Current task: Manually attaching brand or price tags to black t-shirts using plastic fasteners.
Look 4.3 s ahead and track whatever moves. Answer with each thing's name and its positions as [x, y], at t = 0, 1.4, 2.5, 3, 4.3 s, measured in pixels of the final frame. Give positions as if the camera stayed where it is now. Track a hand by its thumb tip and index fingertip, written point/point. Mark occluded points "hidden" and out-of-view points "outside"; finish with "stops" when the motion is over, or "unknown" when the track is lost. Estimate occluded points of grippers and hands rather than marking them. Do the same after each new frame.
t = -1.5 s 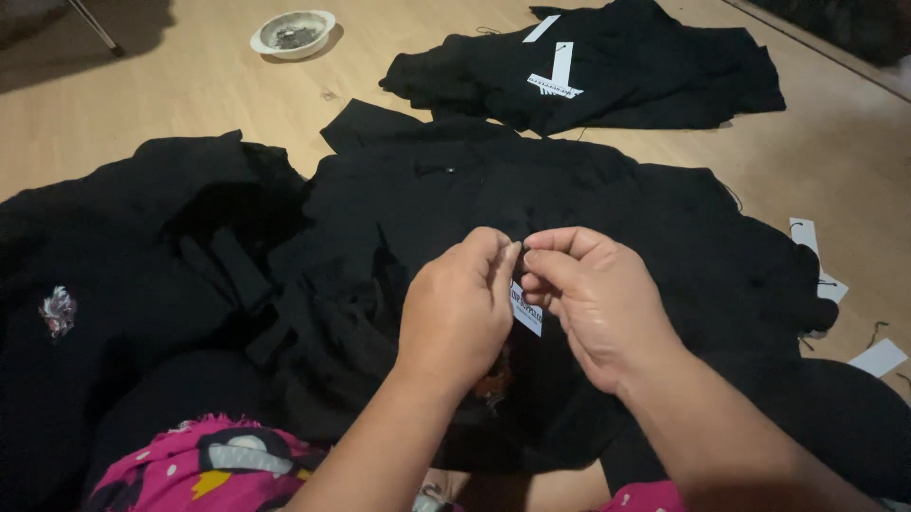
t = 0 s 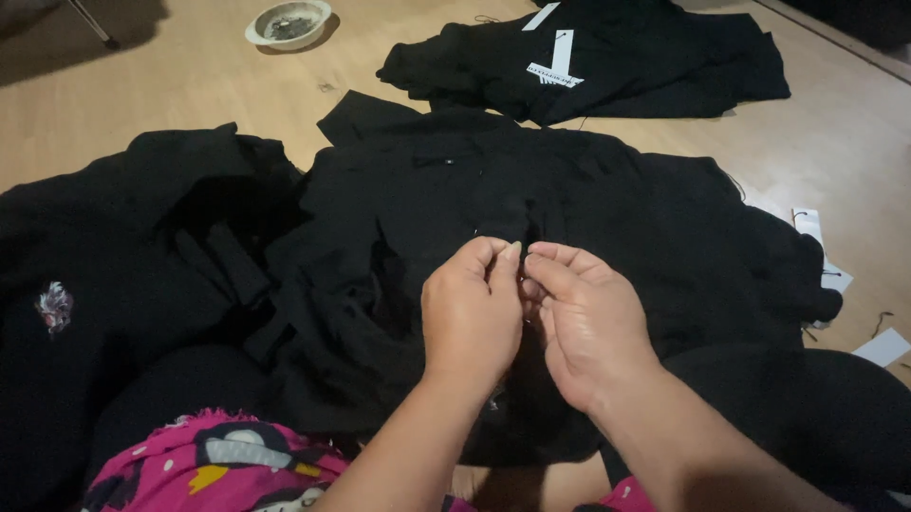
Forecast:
left hand: [502, 249]/[521, 264] [503, 244]/[521, 240] [521, 265]/[516, 261] [511, 260]/[513, 263] [486, 236]/[498, 258]
right hand: [530, 259]/[527, 246] [521, 250]/[522, 238] [514, 264]/[544, 242] [514, 262]/[510, 256] [514, 253]/[507, 243]

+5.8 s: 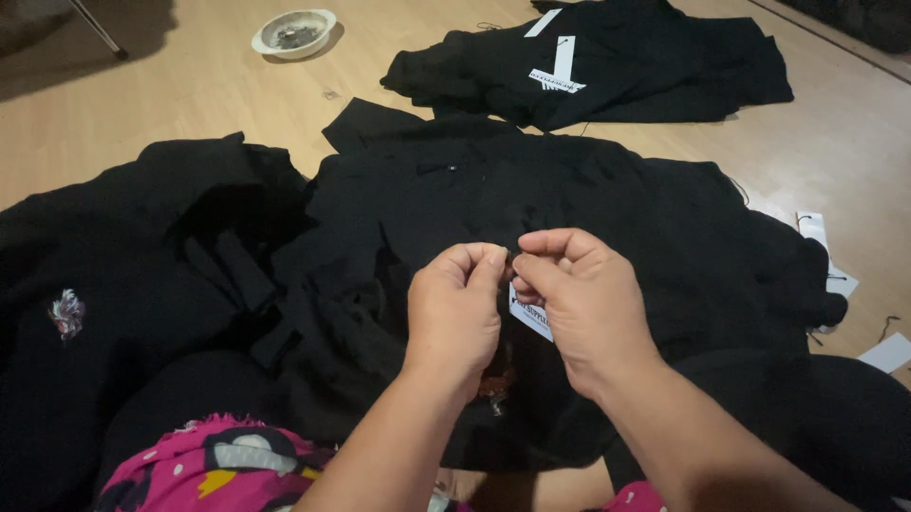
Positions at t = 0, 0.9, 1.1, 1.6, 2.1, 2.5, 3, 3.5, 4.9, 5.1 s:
white printed hang tag with black string: [530, 313] [531, 312] [530, 313] [532, 319] [526, 316] [515, 308] [519, 319] [514, 313] stops
left hand: [492, 253]/[512, 261] [491, 251]/[503, 262] [495, 251]/[507, 262] [510, 276]/[512, 265] [517, 267]/[526, 253] [514, 277]/[519, 261] [518, 300]/[522, 299] [502, 289]/[512, 286] [502, 278]/[511, 280] [500, 274]/[511, 275]
right hand: [518, 263]/[514, 245] [520, 259]/[514, 249] [512, 262]/[509, 249] [509, 283]/[522, 254] [513, 268]/[525, 237] [518, 275]/[524, 245] [520, 308]/[526, 278] [519, 286]/[514, 273] [516, 284]/[507, 272] [514, 283]/[506, 272]

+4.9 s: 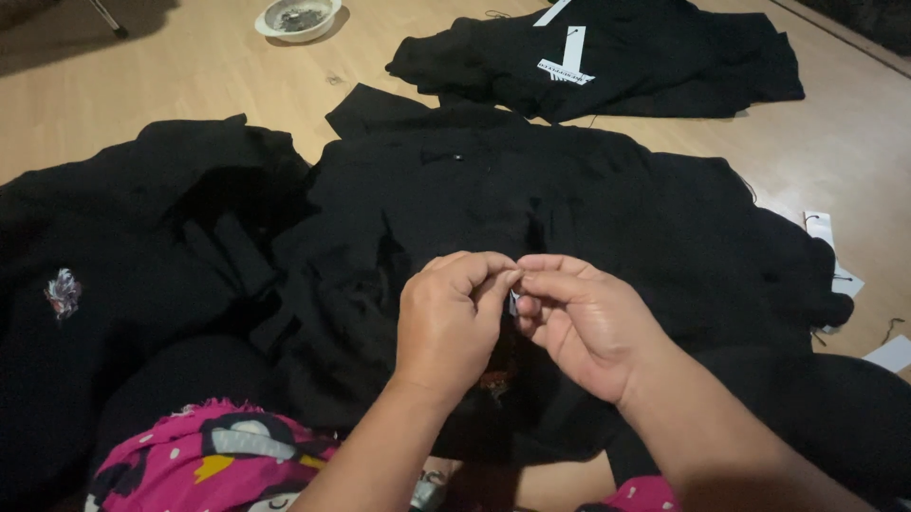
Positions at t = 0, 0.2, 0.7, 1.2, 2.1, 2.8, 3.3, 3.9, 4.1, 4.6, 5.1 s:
white printed hang tag with black string: [514, 303] [513, 301] [514, 293] [531, 313] stops
left hand: [509, 269]/[518, 271] [507, 265]/[518, 266] [512, 257]/[520, 259] [500, 251]/[509, 252] [519, 293]/[520, 282] [515, 284]/[517, 274] [513, 287]/[514, 290] [511, 287]/[515, 290] [502, 280]/[512, 288] [499, 272]/[510, 288] [494, 274]/[510, 289]
right hand: [522, 276]/[513, 263] [520, 274]/[512, 263] [524, 271]/[520, 256] [517, 259]/[518, 243] [515, 290]/[542, 264] [519, 282]/[521, 269] [517, 291]/[517, 277] [518, 288]/[512, 280] [519, 290]/[514, 282] [524, 280]/[518, 273] [519, 288]/[519, 250]

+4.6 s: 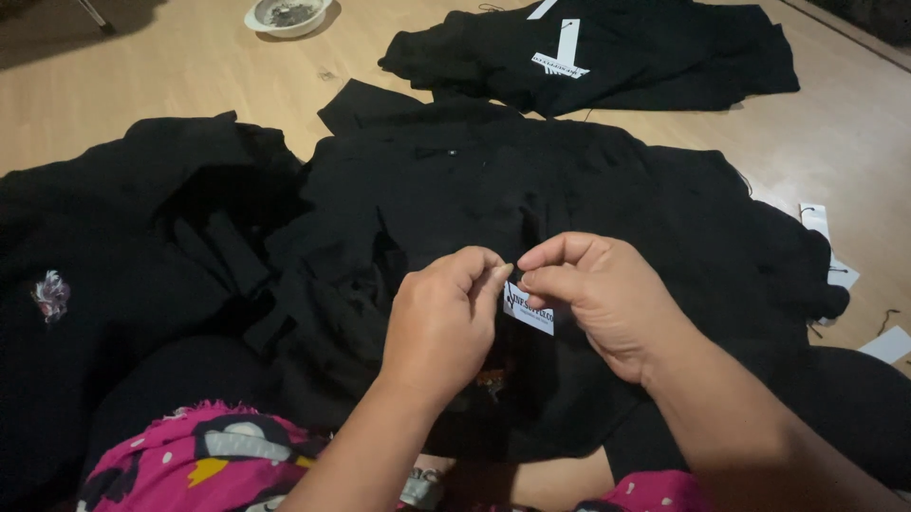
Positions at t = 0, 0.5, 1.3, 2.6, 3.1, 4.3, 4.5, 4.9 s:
left hand: [495, 268]/[506, 284] [490, 270]/[506, 285] [499, 307]/[499, 309] [496, 283]/[504, 286] [488, 271]/[503, 292] [481, 276]/[492, 279] [482, 262]/[499, 276] [497, 279]/[510, 287]
right hand: [519, 276]/[513, 269] [515, 284]/[514, 245] [510, 313]/[516, 311] [516, 285]/[502, 276] [528, 278]/[506, 269] [513, 275]/[501, 271] [527, 259]/[515, 247] [512, 269]/[503, 256]

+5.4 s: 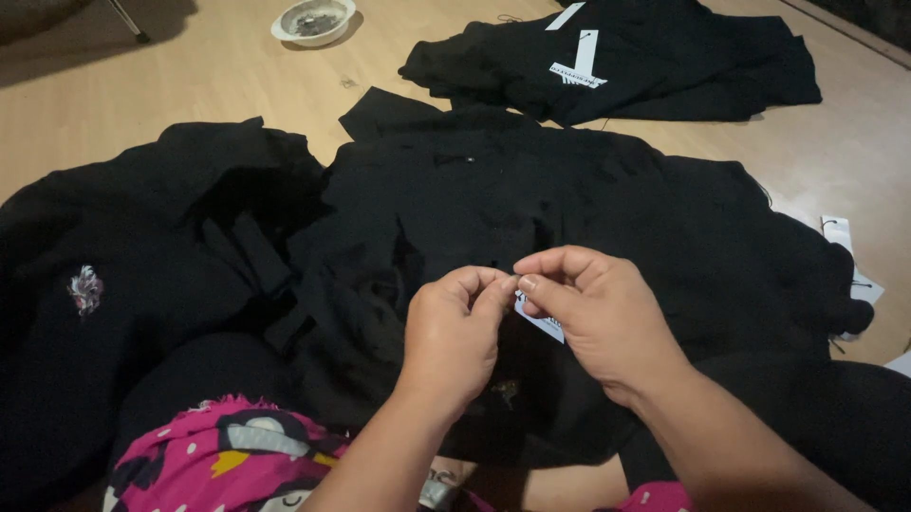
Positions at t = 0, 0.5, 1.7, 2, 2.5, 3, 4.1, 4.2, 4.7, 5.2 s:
white printed hang tag with black string: [538, 317] [537, 318] [519, 307] [518, 306] [515, 304] [512, 296] [520, 301] stops
left hand: [506, 282]/[516, 295] [507, 280]/[519, 294] [522, 301]/[524, 324] [520, 302]/[521, 326] [506, 299]/[516, 314] [502, 291]/[508, 310] [502, 293]/[515, 305] [504, 295]/[515, 306] [517, 305]/[525, 315] [516, 313]/[520, 324]
right hand: [523, 281]/[510, 271] [527, 286]/[513, 277] [524, 308]/[519, 308] [522, 310]/[514, 315] [524, 311]/[516, 312] [519, 308]/[509, 314] [526, 308]/[519, 308] [525, 307]/[517, 306] [526, 322]/[516, 327] [528, 326]/[518, 329]

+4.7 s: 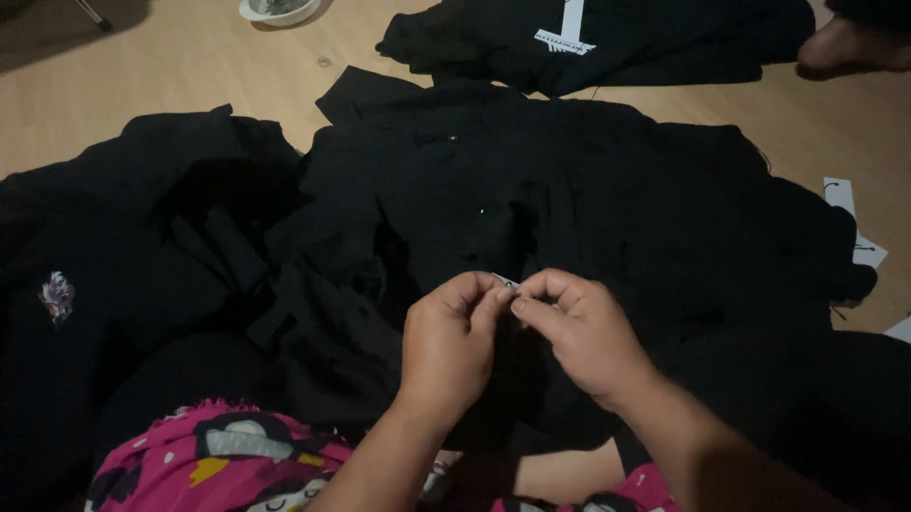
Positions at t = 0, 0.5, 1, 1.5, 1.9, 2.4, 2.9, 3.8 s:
white printed hang tag with black string: [507, 283] [505, 287] [501, 290] [497, 301] [500, 294] [501, 292] stops
left hand: [505, 288]/[514, 298] [504, 296]/[509, 307] [511, 300]/[509, 306] [506, 312]/[510, 324] [511, 310]/[514, 313] [500, 304]/[508, 311] [501, 301]/[510, 306] [494, 295]/[505, 298]
right hand: [516, 304]/[506, 311] [519, 308]/[508, 312] [513, 306]/[506, 312] [502, 320]/[493, 323] [515, 311]/[506, 309] [512, 314]/[507, 316] [513, 311]/[501, 322] [510, 300]/[505, 311]

